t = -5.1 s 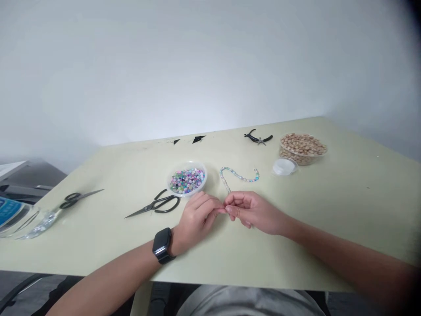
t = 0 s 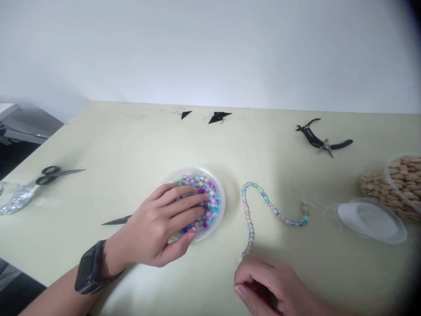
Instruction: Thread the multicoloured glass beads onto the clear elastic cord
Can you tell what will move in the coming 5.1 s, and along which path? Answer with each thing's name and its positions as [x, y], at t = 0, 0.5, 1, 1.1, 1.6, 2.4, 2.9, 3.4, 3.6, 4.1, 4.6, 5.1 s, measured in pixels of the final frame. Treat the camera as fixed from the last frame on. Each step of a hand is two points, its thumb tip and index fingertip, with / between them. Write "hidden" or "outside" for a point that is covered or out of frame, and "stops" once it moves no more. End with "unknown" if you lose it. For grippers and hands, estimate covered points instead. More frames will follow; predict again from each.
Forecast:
left hand: [192, 230]/[208, 213] [193, 236]/[212, 215] [193, 234]/[212, 213] [193, 232]/[212, 215] [194, 232]/[213, 216] [189, 224]/[206, 211] [184, 213]/[206, 209] [182, 204]/[192, 205] [183, 203]/[191, 201] [193, 204]/[201, 205] [199, 206]/[206, 214] [182, 234]/[190, 237]

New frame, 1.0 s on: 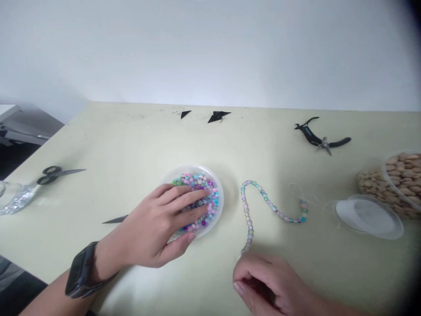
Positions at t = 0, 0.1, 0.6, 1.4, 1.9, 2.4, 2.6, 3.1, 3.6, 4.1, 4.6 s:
small dark purple glass bead: hidden hidden hidden hidden hidden hidden hidden hidden hidden [187, 228] [209, 241]
left hand: [192, 231]/[211, 211] [192, 229]/[210, 212] [193, 229]/[211, 213] [188, 221]/[204, 209] [182, 211]/[204, 206] [181, 202]/[191, 202] [182, 200]/[189, 199] [191, 202]/[200, 203] [198, 204]/[204, 211] [180, 230]/[188, 231] unknown

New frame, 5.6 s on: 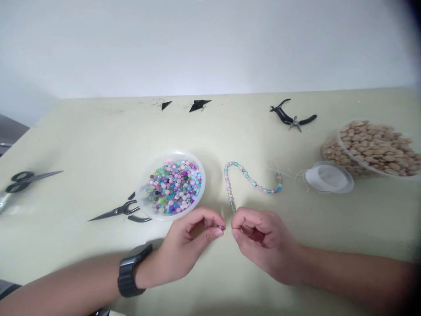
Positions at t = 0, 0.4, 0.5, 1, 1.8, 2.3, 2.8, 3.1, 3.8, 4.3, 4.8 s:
left hand: [222, 229]/[223, 228] [222, 230]/[223, 229] [222, 231]/[223, 230] [223, 233]/[223, 231] [224, 233]/[223, 231] [225, 236]/[224, 234] [227, 241]/[224, 236] [226, 240]/[223, 235] [219, 250]/[224, 260] [212, 258]/[221, 252] [212, 267]/[221, 258]
right hand: [233, 235]/[243, 243] [232, 236]/[240, 246] [231, 236]/[239, 245] [233, 235]/[241, 247] [234, 236]/[242, 249] [231, 237]/[240, 249] [228, 239]/[236, 250] [228, 237]/[235, 249] [224, 248]/[231, 264] [222, 253]/[241, 263] [229, 254]/[224, 249]

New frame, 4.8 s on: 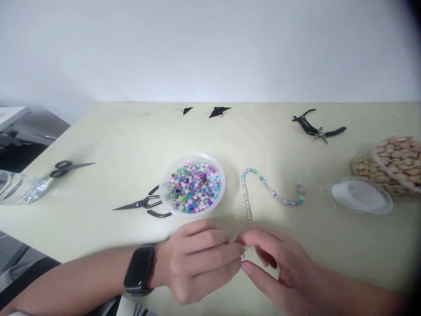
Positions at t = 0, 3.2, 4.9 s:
left hand: [234, 268]/[241, 262] [172, 171]/[193, 188] [186, 174]/[201, 181]

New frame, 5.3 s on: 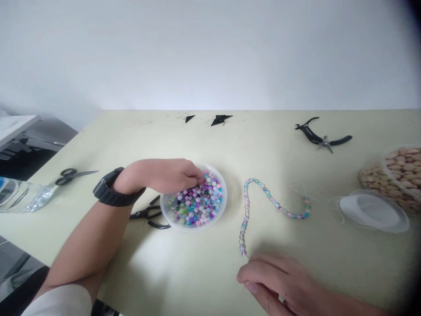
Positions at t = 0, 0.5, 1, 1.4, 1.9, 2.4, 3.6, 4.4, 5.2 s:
left hand: [193, 183]/[200, 193] [194, 185]/[196, 194] [197, 186]/[202, 196] [199, 190]/[206, 196] [189, 207]/[206, 200] [181, 193]/[192, 196] [195, 183]/[214, 183] [199, 205]/[208, 190] [200, 182]/[212, 190]
right hand: [252, 280]/[246, 296] [249, 277]/[243, 292] [251, 278]/[245, 294] [250, 280]/[245, 296] [250, 277]/[256, 302] [249, 275]/[251, 296] [249, 272]/[252, 296] [248, 271]/[258, 298] [247, 273]/[257, 300]

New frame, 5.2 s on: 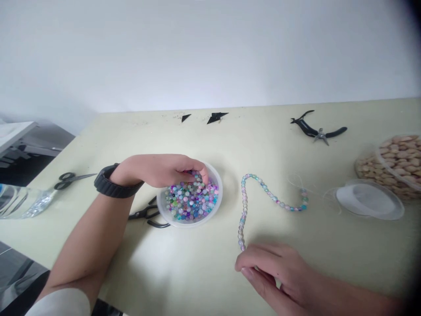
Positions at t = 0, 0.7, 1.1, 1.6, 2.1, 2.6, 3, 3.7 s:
left hand: [196, 179]/[209, 187] [190, 177]/[208, 181] [187, 174]/[205, 181] [185, 179]/[199, 188] [190, 169]/[196, 180] [174, 172]/[183, 175] [175, 190]/[198, 177] [176, 208]/[214, 189]
right hand: [245, 267]/[256, 292] [245, 263]/[254, 287] [245, 259]/[245, 280] stops

